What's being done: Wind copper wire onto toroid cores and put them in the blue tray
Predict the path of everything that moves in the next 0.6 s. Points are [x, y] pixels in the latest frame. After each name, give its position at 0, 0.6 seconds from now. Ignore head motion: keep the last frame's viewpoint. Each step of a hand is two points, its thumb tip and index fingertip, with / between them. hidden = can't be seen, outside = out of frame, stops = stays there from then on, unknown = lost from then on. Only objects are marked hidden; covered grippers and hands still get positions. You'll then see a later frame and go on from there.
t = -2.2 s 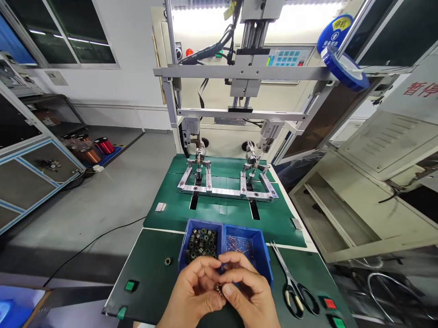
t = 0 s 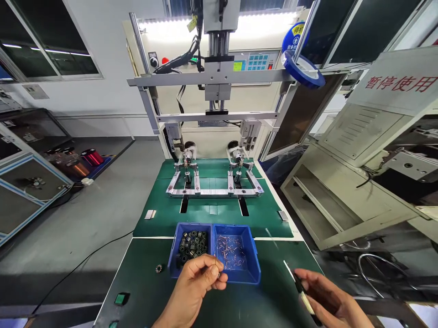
copper-wound toroid core: [218, 272] [226, 268]
black-handled scissors: [301, 291] [252, 281]
left hand: [219, 267]/[220, 272] [233, 260]/[229, 271]
right hand: [300, 291]/[291, 274] [266, 297]/[247, 279]

